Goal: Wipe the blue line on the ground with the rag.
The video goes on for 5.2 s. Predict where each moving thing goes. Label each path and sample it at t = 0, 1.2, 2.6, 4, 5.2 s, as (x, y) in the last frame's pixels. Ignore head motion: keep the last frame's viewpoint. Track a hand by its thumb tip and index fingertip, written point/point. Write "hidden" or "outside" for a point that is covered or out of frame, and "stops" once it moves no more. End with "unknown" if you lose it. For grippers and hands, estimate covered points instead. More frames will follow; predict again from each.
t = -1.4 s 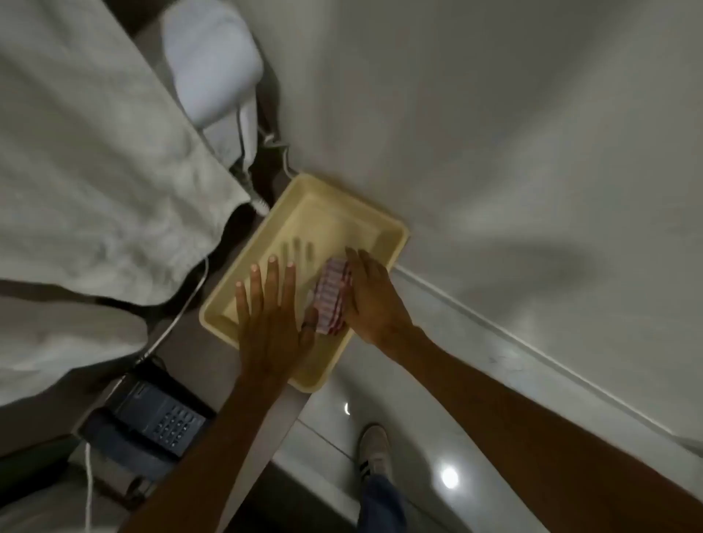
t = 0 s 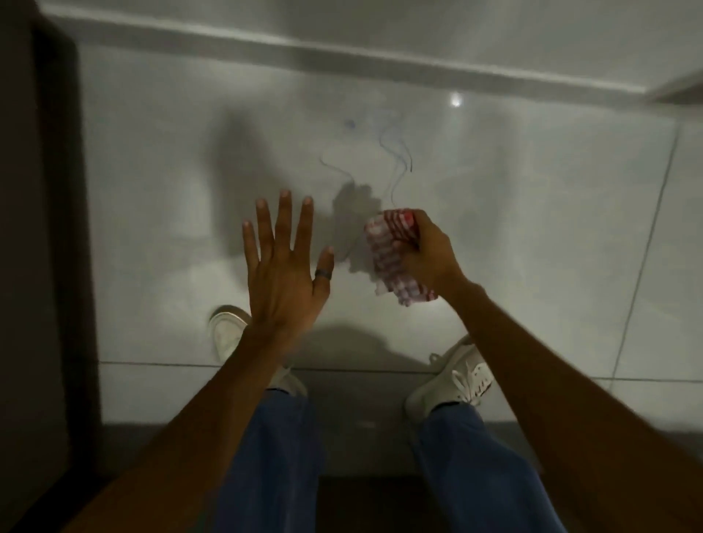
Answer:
red and white checkered rag: (395, 256) (369, 253) (380, 131) (369, 187) (357, 242)
left hand: (329, 245)/(301, 198) (307, 222)/(292, 188) stops
right hand: (400, 236)/(394, 232) (367, 281)/(352, 255) (334, 128)/(350, 93) (350, 205)/(355, 168) (348, 265)/(339, 237)

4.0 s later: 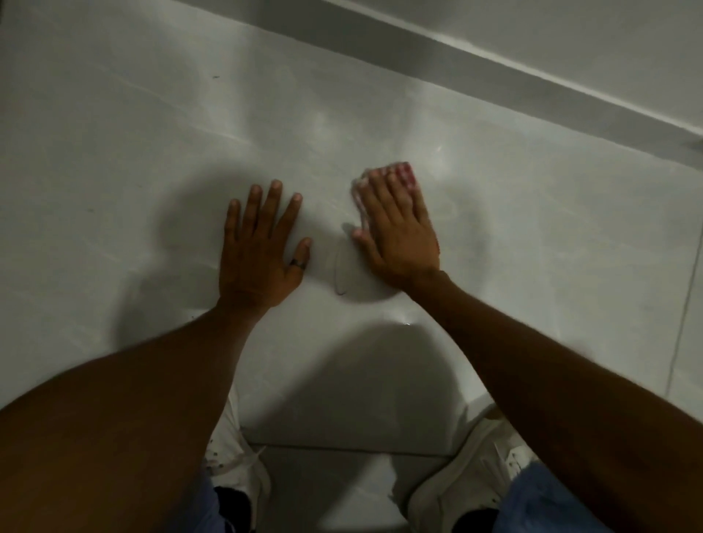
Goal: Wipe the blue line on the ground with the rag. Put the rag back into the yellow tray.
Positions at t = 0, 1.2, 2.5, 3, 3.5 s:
red and white checkered rag: (389, 200) (364, 270) (361, 271) (432, 211) hidden
right hand: (361, 219)/(373, 174) (348, 299)/(341, 261) (331, 298)/(325, 255) (415, 229)/(415, 190) unknown

